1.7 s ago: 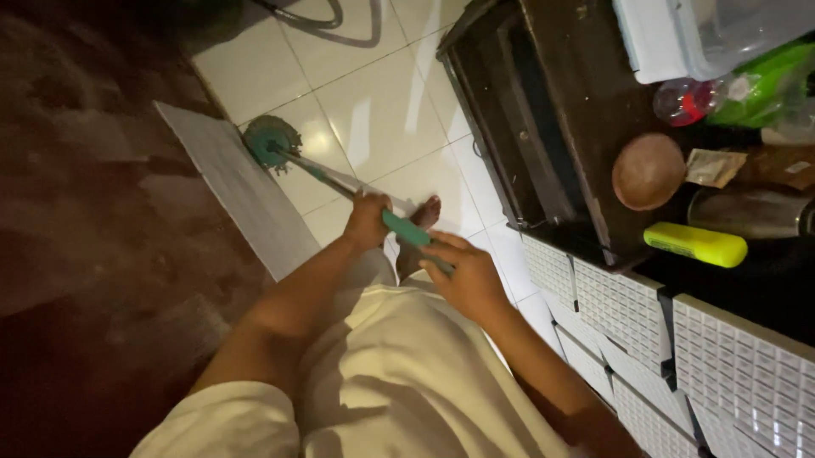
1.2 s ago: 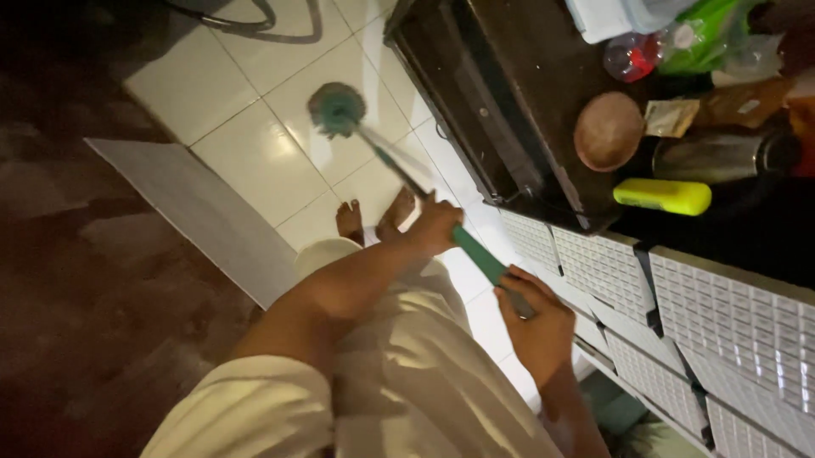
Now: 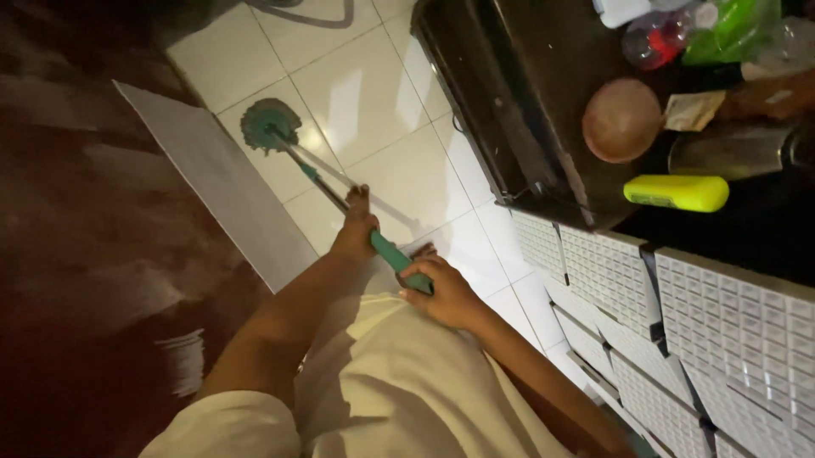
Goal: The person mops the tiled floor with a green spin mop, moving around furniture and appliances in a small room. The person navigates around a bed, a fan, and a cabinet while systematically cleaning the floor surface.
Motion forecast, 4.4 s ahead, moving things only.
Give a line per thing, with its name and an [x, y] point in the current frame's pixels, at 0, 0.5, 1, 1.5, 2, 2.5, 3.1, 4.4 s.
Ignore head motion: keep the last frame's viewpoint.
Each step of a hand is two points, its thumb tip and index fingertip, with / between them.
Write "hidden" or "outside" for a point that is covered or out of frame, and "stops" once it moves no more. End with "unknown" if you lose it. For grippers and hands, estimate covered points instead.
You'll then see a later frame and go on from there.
green spin mop: [331, 196] [444, 229] [512, 244] [415, 246] [386, 275] [336, 240] [380, 272] [453, 252]
left hand: [379, 233]/[378, 225] [478, 286]/[473, 276] [531, 313]/[528, 301] [455, 285]/[449, 275] [441, 318]/[434, 294] [389, 282]/[387, 256] [424, 312]/[427, 292] [461, 298]/[464, 294]
right hand: [404, 291]/[404, 266] [518, 336]/[516, 314] [564, 373]/[572, 346] [501, 339]/[491, 317] [476, 372]/[471, 341] [417, 335]/[422, 310] [466, 370]/[467, 336] [489, 382]/[502, 355]

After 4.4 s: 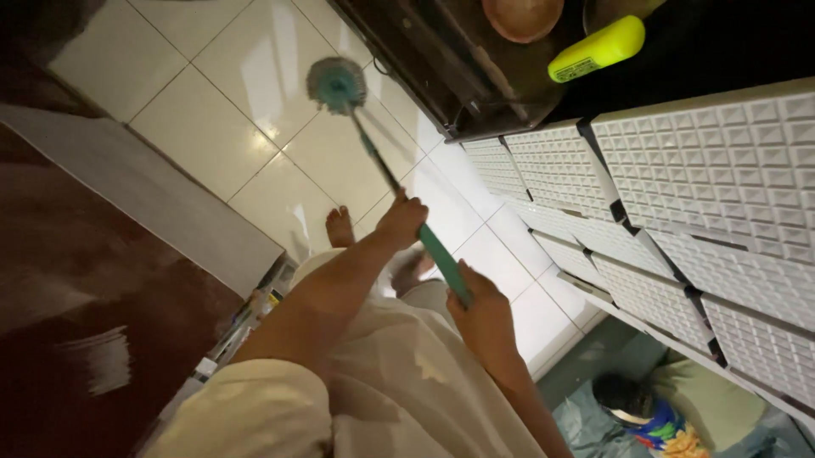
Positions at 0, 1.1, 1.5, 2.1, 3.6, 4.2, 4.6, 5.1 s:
green spin mop: [388, 176] [522, 267] [426, 262] [386, 293] [379, 245] [508, 245] [476, 273] [480, 297]
left hand: [418, 227]/[420, 223] [554, 303]/[551, 297] [468, 282]/[464, 270] [446, 303]/[438, 288] [441, 265]/[436, 256] [566, 251]/[566, 234] [525, 267]/[520, 260] [538, 292]/[529, 287]
right hand: [452, 291]/[459, 262] [622, 380]/[619, 348] [536, 340]/[528, 323] [502, 367]/[489, 349] [496, 324]/[485, 298] [652, 307]/[642, 282] [606, 320]/[589, 296] [620, 344]/[600, 318]

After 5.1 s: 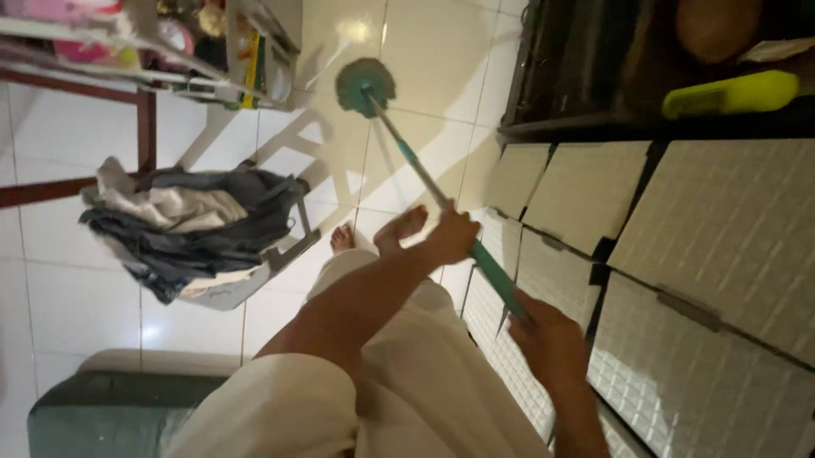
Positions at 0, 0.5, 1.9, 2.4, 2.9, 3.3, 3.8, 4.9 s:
green spin mop: [433, 188] [362, 207] [340, 236] [272, 198] [404, 251] [480, 254] [493, 277] [505, 264]
left hand: [471, 249]/[468, 239] [411, 252]/[407, 247] [402, 268]/[397, 252] [336, 223]/[332, 210] [443, 305]/[443, 301] [481, 319]/[486, 309] [481, 342]/[487, 334] [503, 323]/[513, 306]
right hand: [510, 322]/[516, 289] [425, 336]/[425, 317] [429, 332]/[426, 302] [357, 274]/[354, 250] [472, 379]/[482, 351] [487, 391]/[502, 371] [490, 422]/[504, 404] [531, 410]/[543, 388]

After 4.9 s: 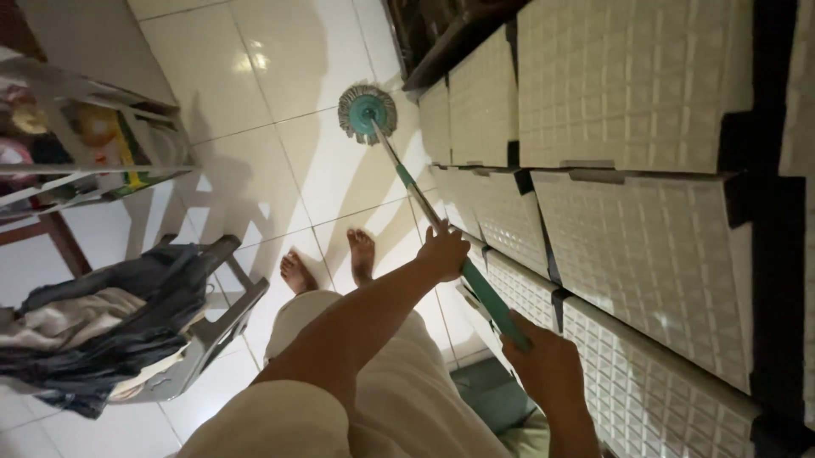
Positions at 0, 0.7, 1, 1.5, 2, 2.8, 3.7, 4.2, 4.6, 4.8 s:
green spin mop: [429, 212] [342, 216] [438, 242] [350, 266] [242, 330] [363, 316] [395, 362] [429, 395] [448, 353] [458, 382]
left hand: [459, 269]/[464, 248] [395, 264]/[393, 252] [475, 298]/[479, 279] [414, 290]/[403, 285] [298, 348]/[299, 312] [388, 364]/[397, 353] [406, 414]/[415, 392] [449, 443]/[434, 401] [450, 398]/[450, 385] [472, 416]/[457, 380]
right hand: [504, 342]/[512, 314] [443, 326]/[444, 302] [519, 381]/[539, 361] [421, 390]/[429, 372] [338, 411]/[346, 378] outside/[410, 431] outside outside outside outside

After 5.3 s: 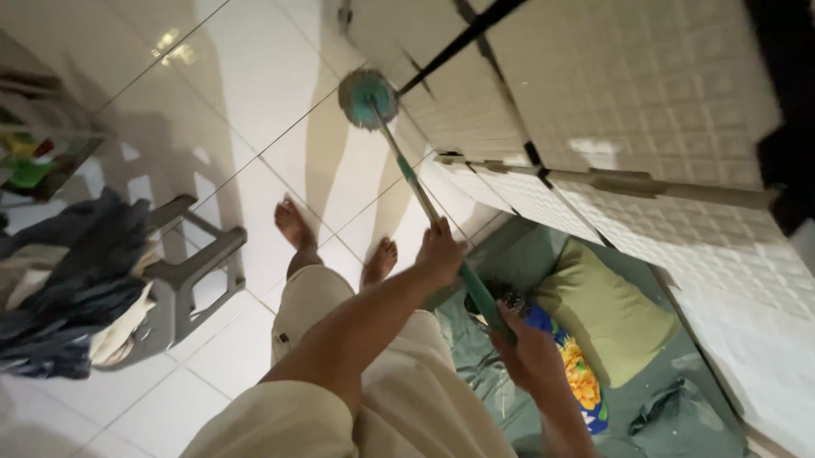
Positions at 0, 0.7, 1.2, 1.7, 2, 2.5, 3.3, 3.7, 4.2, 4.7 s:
green spin mop: [425, 205] [203, 205] [395, 253] [404, 274] [301, 307] [260, 344] [298, 313] [305, 311] [303, 331] [221, 412]
left hand: [452, 280]/[457, 254] [282, 240]/[276, 219] [453, 313]/[454, 280] [453, 303]/[449, 284] [369, 321]/[358, 305] [336, 359]/[336, 345] [378, 321]/[367, 306] [393, 321]/[378, 301] [384, 342]/[374, 310] [306, 413]/[298, 390]
right hand: [491, 335]/[496, 306] [307, 283]/[307, 256] [497, 374]/[500, 341] [516, 391]/[524, 361] [411, 408]/[413, 374] outside/[361, 447] [396, 414]/[395, 373] [415, 404]/[415, 371] [409, 433]/[412, 386] outside

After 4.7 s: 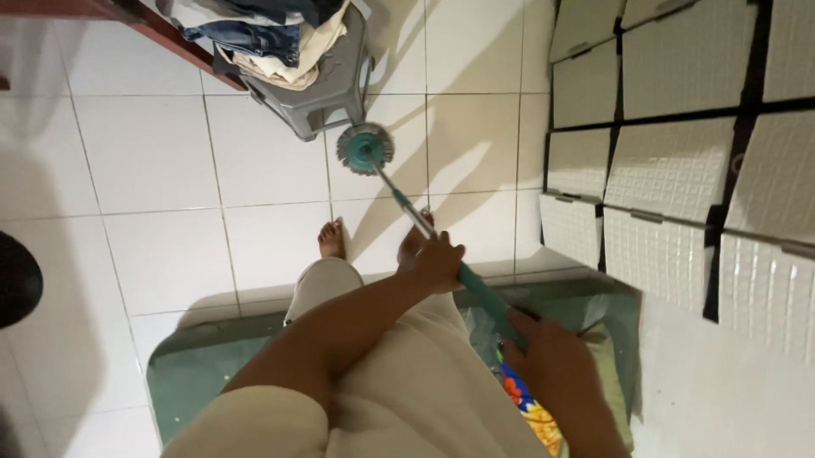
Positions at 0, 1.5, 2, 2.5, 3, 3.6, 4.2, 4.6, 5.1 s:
green spin mop: [424, 226] [560, 282] [543, 245] [574, 307] [536, 283] [571, 296] [499, 275] [539, 272] [545, 342]
left hand: [464, 279]/[457, 260] [538, 331]/[539, 328] [507, 293]/[524, 290] [550, 367]/[555, 362] [516, 333]/[520, 335] [548, 341]/[554, 341] [488, 324]/[500, 308] [515, 316]/[528, 311] [534, 393]/[524, 391]
right hand: [507, 347]/[505, 315] [586, 413]/[593, 385] [576, 376]/[580, 352] [605, 453]/[613, 429] [576, 426]/[581, 399] [599, 428]/[606, 405] [549, 404]/[547, 373] [578, 406]/[582, 381] outside

